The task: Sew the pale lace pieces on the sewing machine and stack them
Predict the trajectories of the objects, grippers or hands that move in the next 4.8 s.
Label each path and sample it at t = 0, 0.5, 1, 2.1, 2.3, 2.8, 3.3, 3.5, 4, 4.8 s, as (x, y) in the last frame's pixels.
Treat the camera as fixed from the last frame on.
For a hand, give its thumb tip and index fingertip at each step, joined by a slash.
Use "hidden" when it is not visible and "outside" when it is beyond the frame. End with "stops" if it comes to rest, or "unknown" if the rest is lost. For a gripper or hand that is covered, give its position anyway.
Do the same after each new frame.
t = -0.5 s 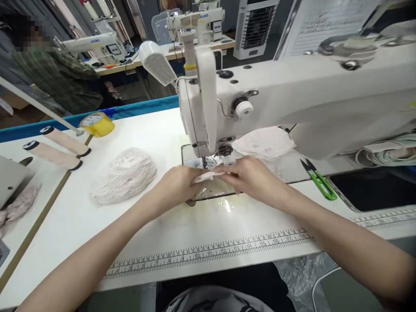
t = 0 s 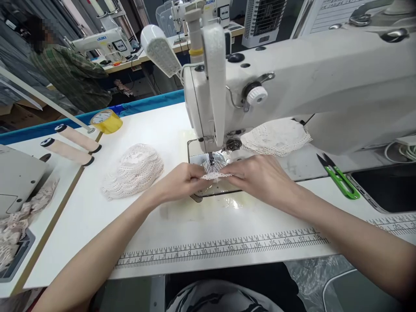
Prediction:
pale lace piece: (214, 171) (213, 177) (213, 171) (212, 169) (212, 173) (211, 169) (208, 161) (207, 158) (206, 154) (205, 152)
left hand: (214, 180)/(199, 193) (210, 194)/(220, 184) (207, 187)/(219, 177) (207, 167)/(210, 178) (212, 183)/(216, 178) (214, 188)/(217, 175) (213, 183)/(216, 168) (212, 185)/(216, 172) (212, 182)/(215, 169) (210, 178)/(214, 164)
right hand: (229, 172)/(224, 177) (230, 182)/(224, 190) (228, 177)/(223, 184) (217, 168)/(216, 169) (222, 171)/(218, 175) (222, 169)/(219, 173) (222, 167)/(217, 167) (221, 172)/(216, 172) (222, 170)/(218, 168) (220, 168)/(219, 165)

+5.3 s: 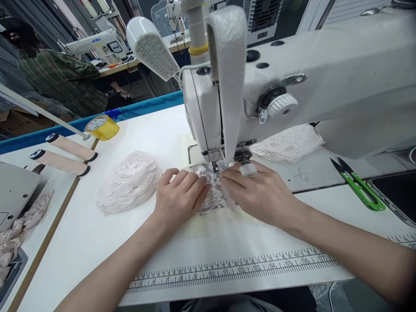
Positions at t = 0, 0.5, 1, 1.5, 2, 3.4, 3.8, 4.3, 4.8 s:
pale lace piece: (214, 189) (224, 194) (224, 192) (221, 191) (219, 182) (220, 183) (218, 179) (212, 171) (208, 164)
left hand: (207, 185)/(208, 181) (223, 202)/(221, 180) (230, 208)/(222, 181) (229, 216)/(223, 184) (215, 198)/(219, 188) (210, 192)/(219, 181) (212, 195)/(221, 185) (216, 196)/(219, 183) (216, 192)/(217, 178)
right hand: (238, 177)/(228, 184) (230, 177)/(228, 178) (226, 177)/(225, 173) (228, 179)/(221, 172) (230, 192)/(226, 193) (236, 181)/(221, 186) (231, 184)/(220, 186) (232, 183)/(221, 183) (227, 182)/(220, 180)

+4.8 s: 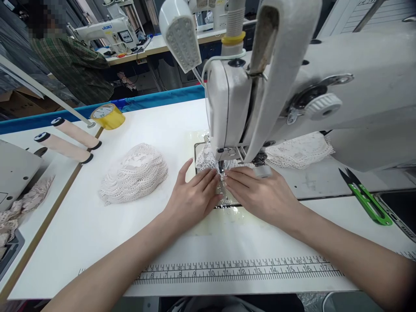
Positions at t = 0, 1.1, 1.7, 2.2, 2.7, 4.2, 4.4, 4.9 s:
pale lace piece: (216, 163) (210, 155) (218, 210) (213, 210) (216, 202) (214, 220) (214, 208) (214, 191)
left hand: (221, 192)/(223, 178) (211, 179)/(210, 166) (208, 192)/(206, 197) (198, 193)/(214, 183) (214, 199)/(206, 211) (220, 202)/(217, 208) (217, 197)/(213, 188) (224, 203)/(228, 189)
right hand: (233, 182)/(226, 179) (236, 176)/(235, 173) (223, 197)/(223, 188) (225, 202)/(221, 192) (230, 195)/(228, 197) (234, 202)/(231, 205) (225, 186)/(230, 192) (236, 181)/(228, 180)

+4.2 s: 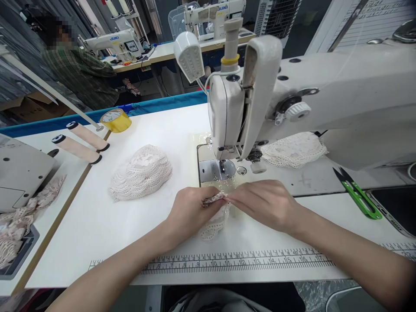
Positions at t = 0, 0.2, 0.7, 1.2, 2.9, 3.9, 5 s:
pale lace piece: (216, 213) (216, 204) (216, 188) (215, 181) (218, 175) (215, 172) (212, 168)
left hand: (221, 198)/(218, 204) (219, 194)/(215, 185) (225, 199)/(229, 187) (224, 191)/(229, 181) (203, 182)/(213, 188) (220, 192)/(227, 185) (222, 193)/(226, 183)
right hand: (234, 196)/(231, 199) (226, 183)/(231, 189) (236, 179)/(229, 179) (245, 182)/(235, 179) unknown

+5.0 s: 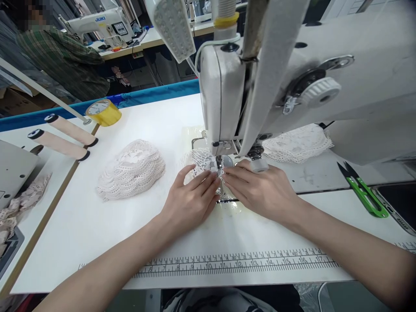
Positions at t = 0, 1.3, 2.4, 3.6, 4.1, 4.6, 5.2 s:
pale lace piece: (207, 165) (206, 153) (223, 177) (227, 172) (226, 169) (222, 168) (224, 166)
left hand: (218, 192)/(223, 181) (216, 183)/(221, 171) (207, 183)/(220, 176) (211, 189)/(224, 181) (211, 188)/(224, 179) (209, 182)/(220, 176) (209, 186)/(220, 177)
right hand: (230, 178)/(228, 179) (230, 175)/(226, 175) (231, 180)/(234, 181) (238, 180)/(229, 187) (240, 179)/(230, 185) stops

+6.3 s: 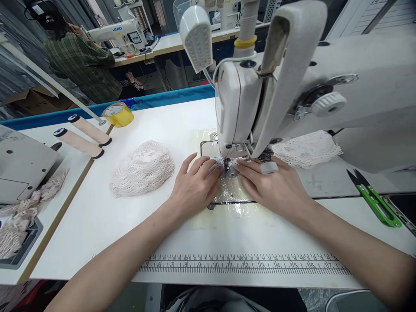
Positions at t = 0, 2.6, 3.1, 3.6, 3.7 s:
pale lace piece: (226, 165) (142, 167) stops
pale lace piece: (307, 148) (307, 148) (289, 145) (245, 188) (232, 218)
left hand: (216, 178)/(223, 168) (119, 158)/(116, 148) (212, 197)/(210, 191) (219, 188)/(214, 195) (219, 191)/(214, 196)
right hand: (245, 172)/(237, 165) (207, 185)/(189, 175) (296, 155)/(301, 157) (237, 208)/(238, 211) (219, 224)/(219, 226)

